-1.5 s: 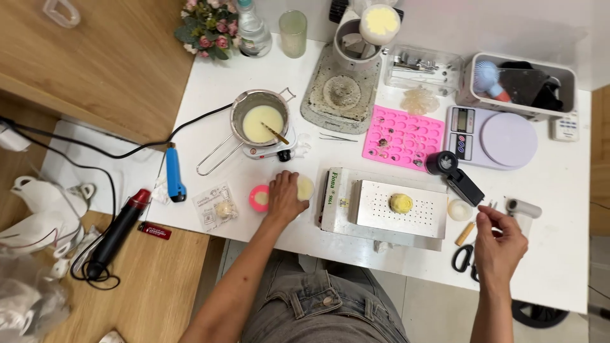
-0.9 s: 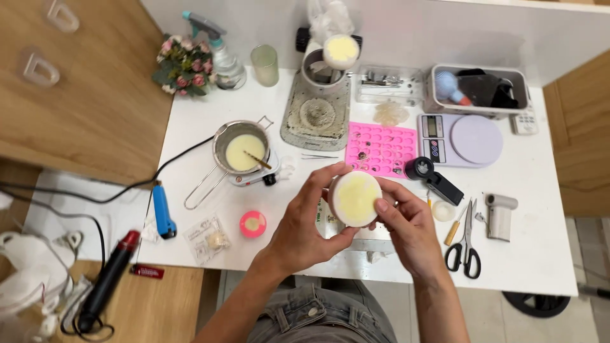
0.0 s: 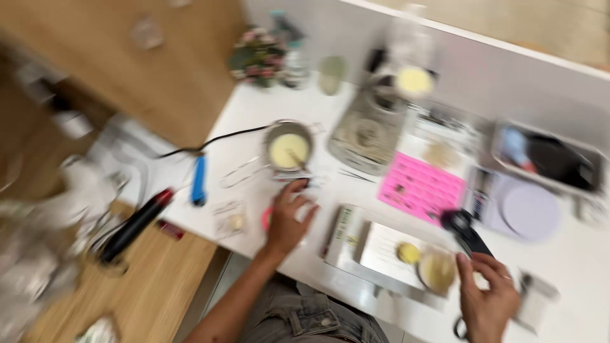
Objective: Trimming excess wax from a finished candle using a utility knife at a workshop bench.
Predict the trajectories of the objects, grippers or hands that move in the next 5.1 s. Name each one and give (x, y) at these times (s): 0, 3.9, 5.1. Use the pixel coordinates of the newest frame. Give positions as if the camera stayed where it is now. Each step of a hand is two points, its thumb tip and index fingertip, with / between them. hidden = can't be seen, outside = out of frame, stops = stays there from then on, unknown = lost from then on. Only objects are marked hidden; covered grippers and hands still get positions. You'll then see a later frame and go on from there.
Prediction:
blue utility knife: (198, 179) outside outside
right hand: (460, 259)/(462, 267) outside outside/(468, 328)

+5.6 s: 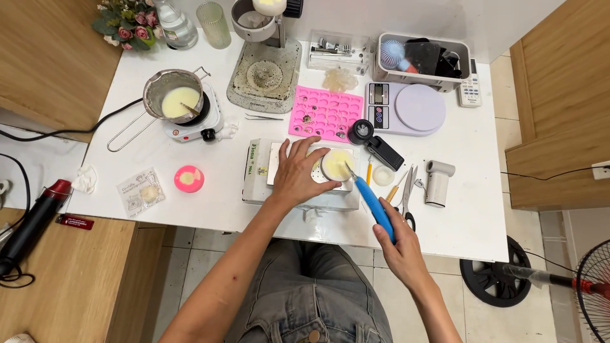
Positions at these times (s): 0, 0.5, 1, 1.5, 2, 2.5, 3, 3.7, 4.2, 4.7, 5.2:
blue utility knife: (374, 206) (374, 214) (358, 210) (375, 210) (361, 214) (360, 210) (362, 209) stops
left hand: (338, 188)/(325, 150) (354, 221)/(345, 190) (367, 235)/(362, 203) (343, 192)/(325, 171) (302, 171)/(301, 146) (328, 155)/(340, 152) stops
right hand: (374, 226)/(380, 202) (390, 224)/(366, 216) (380, 226)/(355, 213) (381, 234)/(374, 220) (370, 235)/(372, 211) (372, 233)/(372, 209) (373, 230)/(373, 208) (374, 230)/(373, 207) stops

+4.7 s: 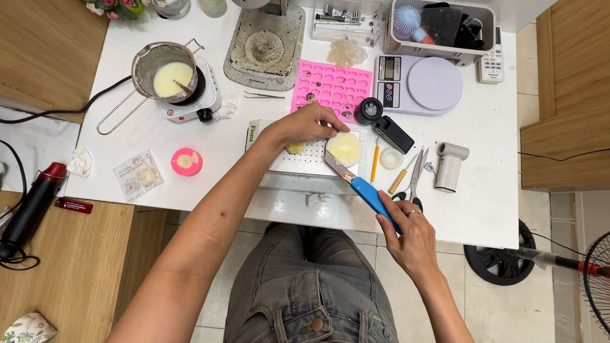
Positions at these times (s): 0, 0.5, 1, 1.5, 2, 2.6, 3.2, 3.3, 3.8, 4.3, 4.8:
blue utility knife: (367, 192) (367, 191) (370, 194) (369, 191) (369, 188) (371, 186) (390, 188) (384, 194) (395, 181) (407, 187) (380, 184)
left hand: (334, 137)/(347, 131) (333, 136)/(347, 130) (333, 137)/(346, 131) (333, 137)/(347, 131) (332, 138)/(347, 131) (332, 138)/(346, 131) (331, 138)/(345, 131) (332, 138)/(345, 131) (331, 139)/(346, 131) (346, 177)/(343, 130) (336, 177)/(337, 131)
right hand: (378, 215)/(380, 192) (378, 213)/(381, 190) (383, 215)/(384, 193) (380, 211)/(382, 189) (380, 210)/(382, 188) (382, 208)/(384, 186) (401, 209)/(403, 187) (398, 213)/(399, 191) (404, 203)/(406, 182) (419, 211)/(420, 188) (395, 205)/(394, 181)

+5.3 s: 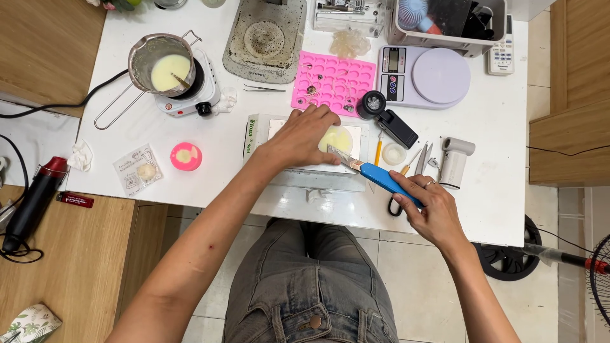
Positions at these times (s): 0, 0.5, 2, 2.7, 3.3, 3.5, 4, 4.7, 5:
round white mold with yellow wax candle: (335, 141) (335, 141) hidden (271, 126) stops
blue utility knife: (378, 176) (378, 173) (195, 77) (152, 60) (166, 72) (180, 75) (195, 87) (187, 81) (202, 85)
left hand: (334, 169)/(335, 125) (335, 164)/(335, 125) (169, 111)/(159, 76) (121, 85)/(132, 49) (122, 72)/(134, 48) (134, 64)/(138, 58) (146, 76)/(145, 66) (152, 60)/(152, 62) (152, 66)/(144, 69)
right hand: (393, 198)/(391, 174) (392, 193)/(391, 171) (225, 96)/(211, 70) (174, 76)/(165, 54) (183, 88)/(178, 67) (191, 83)/(194, 74) (209, 76)/(204, 100) (202, 74)/(201, 97) (215, 76)/(214, 97)

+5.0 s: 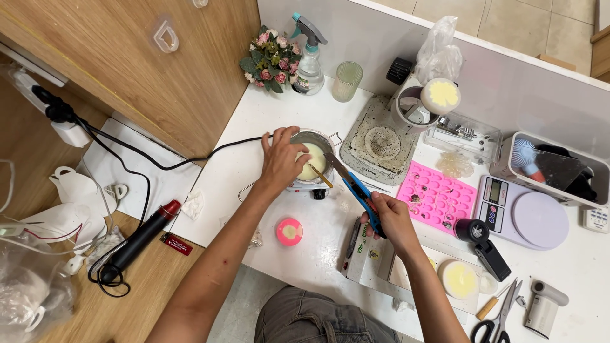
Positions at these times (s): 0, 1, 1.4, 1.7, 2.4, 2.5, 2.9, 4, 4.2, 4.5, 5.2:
blue utility knife: (358, 193) (355, 199) (361, 204) (372, 214) (383, 215) (380, 215) (460, 282) outside outside outside (503, 335)
left hand: (312, 161)/(301, 159) (317, 191)/(296, 129) (317, 191)/(298, 130) (317, 192)/(299, 130) (312, 166)/(301, 169) (316, 165)/(311, 162) (350, 199)/(343, 185) (474, 271)/(478, 274) (476, 269)/(477, 271) (437, 196)/(451, 193) (309, 153)/(318, 141)
right hand: (376, 192)/(364, 206) (366, 205)/(361, 214) (372, 211)/(368, 225) (385, 219)/(376, 226) (393, 247)/(391, 224) (391, 248)/(387, 225) (453, 304)/(471, 280) outside outside outside outside

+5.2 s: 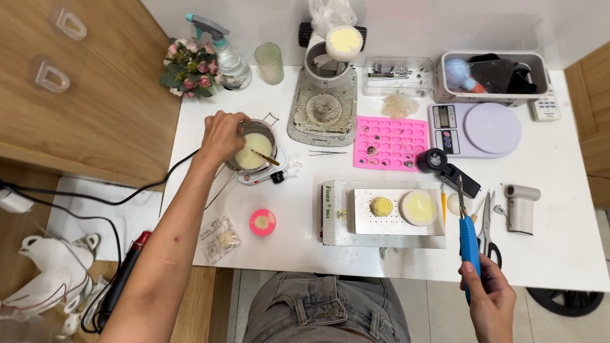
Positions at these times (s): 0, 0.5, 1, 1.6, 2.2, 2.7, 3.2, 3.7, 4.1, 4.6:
blue utility knife: (468, 241) (472, 261) (428, 250) (436, 250) (443, 247) (449, 251) (453, 254) (458, 251) stops
left hand: (241, 140)/(247, 126) (248, 141)/(242, 127) (392, 221)/(395, 180) (401, 224)/(424, 189) (406, 223)/(426, 189) (405, 224)/(428, 186) (410, 226)/(428, 187) stops
right hand: (466, 263)/(469, 256) (466, 277)/(476, 265) (428, 270)/(441, 254) (438, 269)/(450, 249) (447, 268)/(457, 250) (456, 273)/(465, 253) (460, 275)/(468, 256) (464, 272)/(473, 256) (463, 271)/(473, 255) (465, 267)/(473, 251)

